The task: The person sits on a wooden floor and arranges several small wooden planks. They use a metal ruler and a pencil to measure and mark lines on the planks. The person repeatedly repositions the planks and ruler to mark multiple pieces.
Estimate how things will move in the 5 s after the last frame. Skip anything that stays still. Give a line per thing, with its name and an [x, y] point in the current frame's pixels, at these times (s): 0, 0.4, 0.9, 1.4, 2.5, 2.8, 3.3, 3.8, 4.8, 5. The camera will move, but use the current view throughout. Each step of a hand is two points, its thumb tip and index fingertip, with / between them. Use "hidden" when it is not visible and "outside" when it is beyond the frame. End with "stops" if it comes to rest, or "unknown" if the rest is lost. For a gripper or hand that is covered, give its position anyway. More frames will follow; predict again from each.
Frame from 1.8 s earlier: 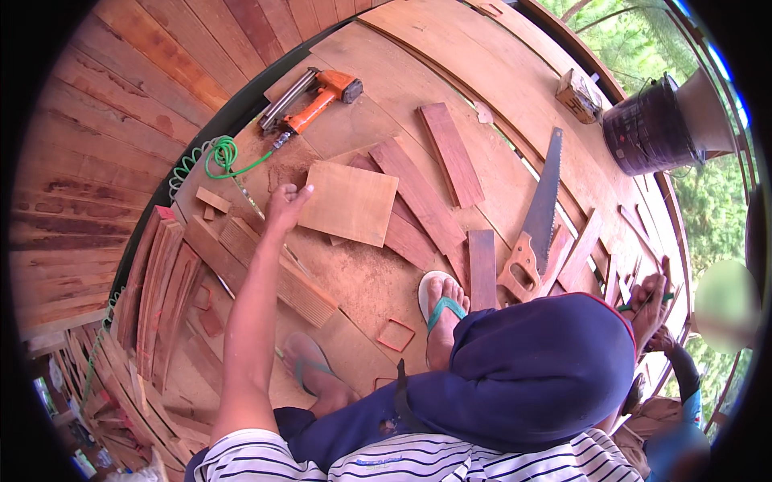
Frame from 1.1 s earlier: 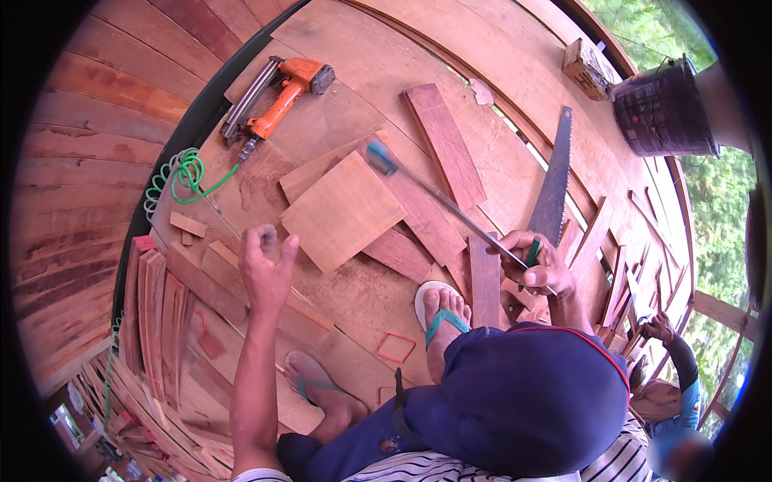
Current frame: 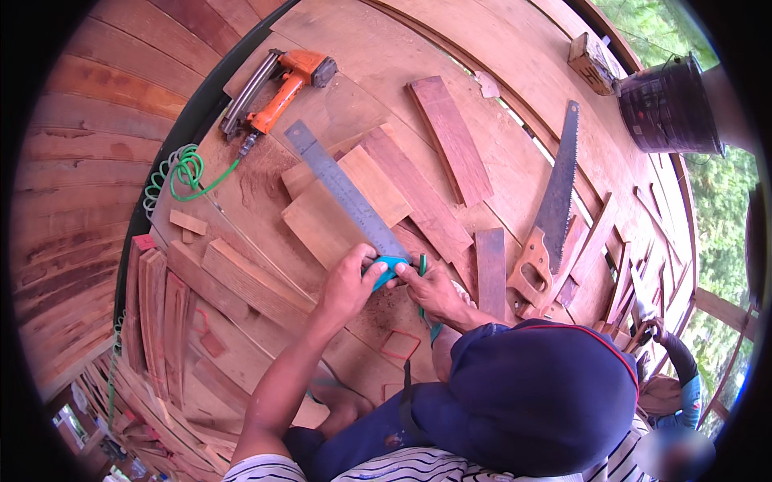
metal try square with blue handle: [350, 202] [346, 192] [348, 188] [348, 187] [347, 187] [347, 188] [350, 185] stops
green pencil: [422, 266] [415, 248] [418, 249] [420, 248] [420, 247] [440, 248] [417, 188] [374, 164] [443, 246] [435, 249]
left hand: [382, 263]/[364, 257] [386, 271]/[358, 188] stops
right hand: [396, 264]/[390, 269] [395, 247]/[396, 249] [397, 245]/[391, 239] [398, 244]/[392, 239] [397, 245]/[391, 237] [425, 243]/[416, 246] [413, 181]/[401, 183] [360, 167]/[360, 157] [429, 244]/[426, 239] [422, 255]/[425, 255]

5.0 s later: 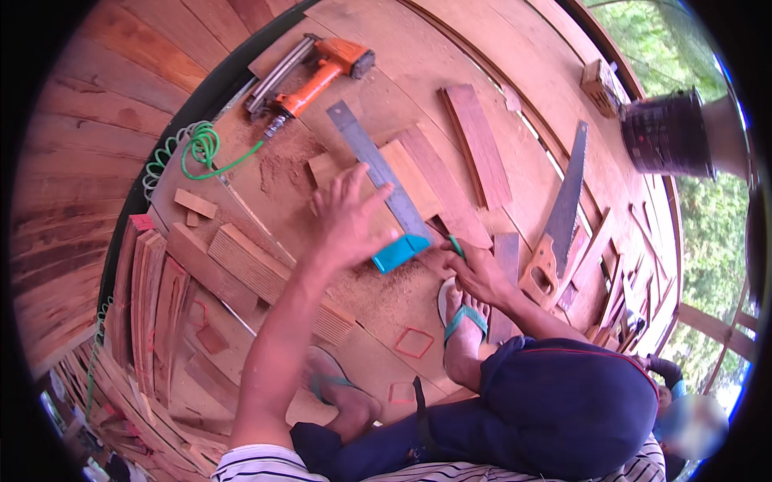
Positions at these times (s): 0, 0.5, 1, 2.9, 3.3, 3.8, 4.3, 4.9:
square light wooden board: [378, 202] [357, 199] [381, 203] [384, 225] stops
metal try square with blue handle: [380, 178] [424, 175] [483, 180] [396, 208] [407, 202] stops
green pencil: [456, 247] [473, 233] [508, 258] [456, 252] [463, 243] [455, 234] stops
left hand: [386, 233]/[379, 181] [340, 190]/[335, 177] [335, 217]/[348, 217] [421, 246]/[374, 180] [427, 281]/[421, 203] [415, 277]/[420, 215] stops
right hand: [444, 253]/[445, 253] [457, 236]/[453, 238] [492, 256]/[485, 262] [442, 255]/[437, 255] [451, 245]/[451, 245] [445, 241]/[442, 247] stops

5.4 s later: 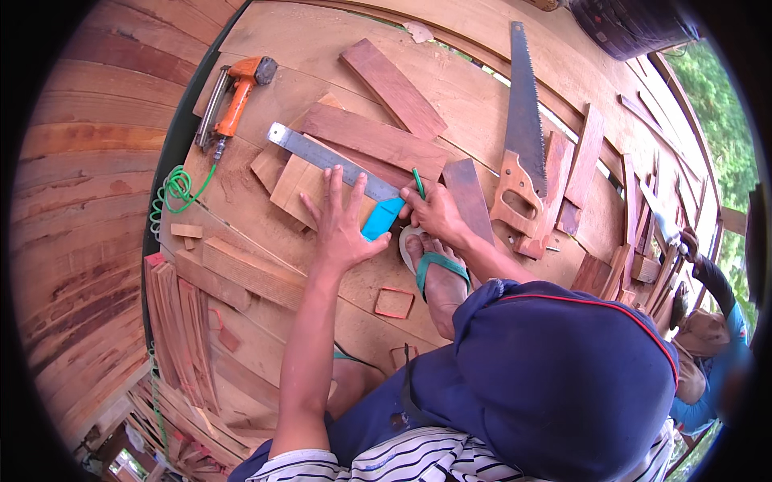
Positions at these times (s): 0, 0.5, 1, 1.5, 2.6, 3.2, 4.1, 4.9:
square light wooden board: [329, 190] [330, 187] [325, 198] [332, 175] [342, 198] [349, 192] [344, 204] [344, 204]
metal try square with blue handle: [341, 167] [342, 164] [348, 163] [352, 129] [236, 132] [311, 144] [352, 185] [350, 185]
green pencil: [419, 184] [424, 182] [433, 188] [466, 187] [356, 152] [410, 195] [414, 215] [402, 219]
long reddish wooden plank: [375, 141] [375, 141] [375, 141] [375, 141] [371, 118] [384, 127] stops
left hand: [384, 235]/[362, 173] [387, 232]/[357, 170] [308, 191]/[287, 182] [302, 181]/[291, 169] [208, 234]/[224, 221] [245, 203]/[261, 202] [307, 175]/[277, 169] [335, 189]/[286, 174]
right hand: [402, 189]/[403, 198] [407, 188]/[408, 195] [410, 199]/[417, 197] [431, 189]/[442, 193] [358, 184]/[374, 145] [396, 207]/[409, 213] [416, 225]/[400, 190] [408, 224]/[392, 187]

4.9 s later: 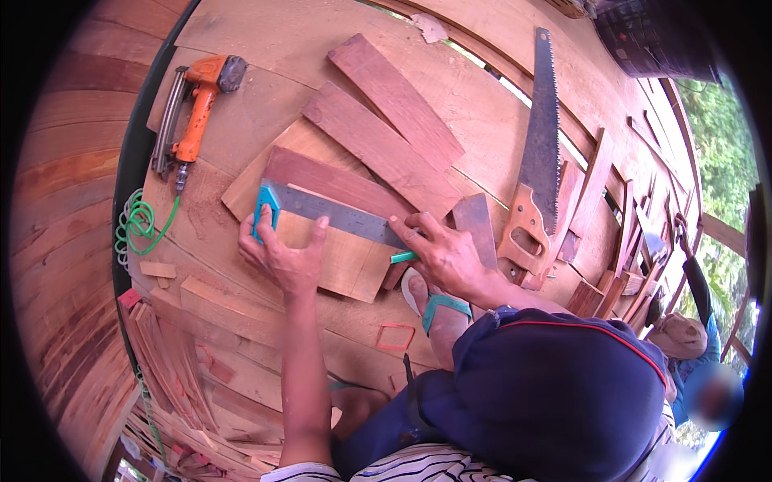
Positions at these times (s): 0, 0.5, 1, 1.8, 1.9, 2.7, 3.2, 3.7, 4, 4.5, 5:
green pencil: [404, 257] [408, 269] [416, 268] [415, 261] [415, 261] [417, 259] [413, 256] [404, 262] stops
left hand: [324, 220]/[267, 206] [320, 222]/[270, 204] [322, 220]/[276, 199] [325, 217]/[277, 196] [325, 216]/[276, 196] [323, 213]/[281, 192] [324, 209]/[284, 187] [317, 212]/[279, 191] [317, 213]/[277, 193] [316, 212]/[274, 196] [321, 208]/[279, 192]
right hand: [410, 260]/[393, 221] [414, 273]/[397, 232] [416, 274]/[403, 234] [411, 270]/[402, 231] [412, 269]/[401, 230] [410, 268]/[406, 233] [409, 263]/[402, 224] [404, 268]/[399, 228] stops

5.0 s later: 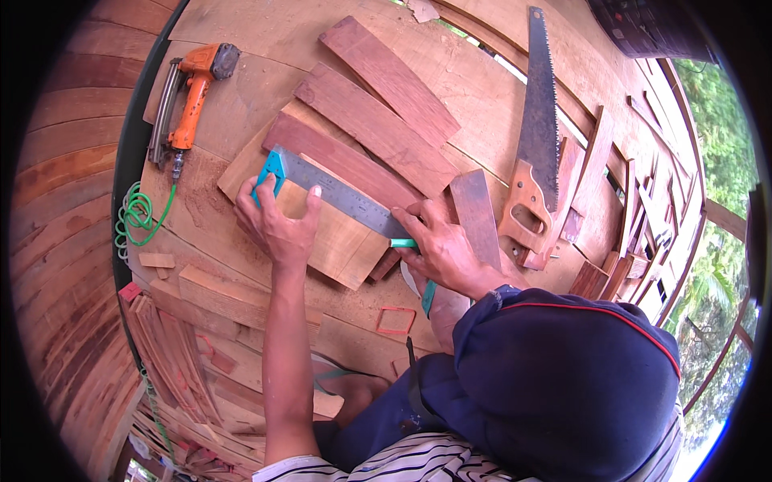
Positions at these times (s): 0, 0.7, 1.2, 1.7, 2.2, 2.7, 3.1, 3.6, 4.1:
metal try square with blue handle: [349, 201] [354, 206] [350, 205] [350, 205] [351, 204] [351, 198] [345, 186] [338, 183] [449, 82]
green pencil: [404, 243] [438, 168] [340, 146] [337, 158] [415, 207] [405, 140] [388, 175] [388, 178] [493, 111]
left hand: [315, 191]/[273, 176] [314, 189]/[270, 175] [317, 190]/[273, 176] [318, 186]/[276, 175] [320, 186]/[274, 173] [329, 174]/[285, 163] [329, 180]/[286, 160] [250, 235]/[244, 226] [233, 243]/[236, 235]
right hand: [402, 251]/[395, 209] [419, 158]/[401, 164] [318, 157]/[314, 149] [316, 165]/[310, 156] [394, 209]/[388, 201] [386, 148]/[385, 154] [391, 211]/[389, 171] [382, 198]/[394, 187] [465, 119]/[459, 125]

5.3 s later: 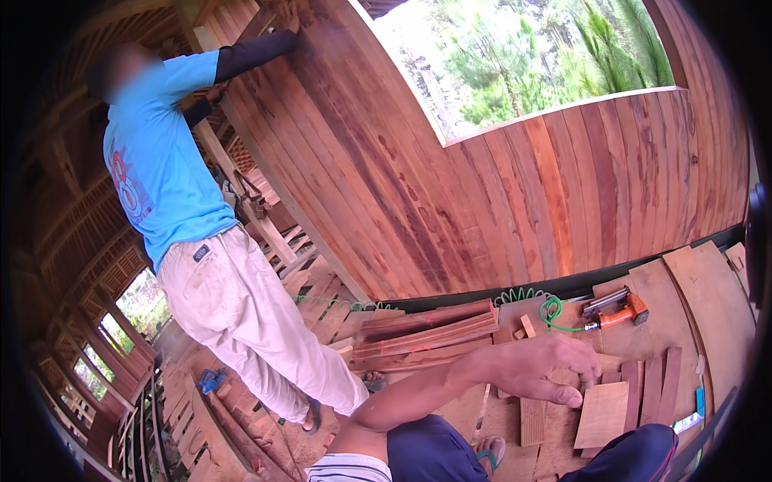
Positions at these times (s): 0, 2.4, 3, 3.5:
left hand: [574, 409]/[582, 386] [527, 363]/[506, 383] [617, 390]/[592, 386] [616, 386]/[592, 384]
right hand: [627, 394]/[630, 393] [647, 417]/[629, 360] unknown

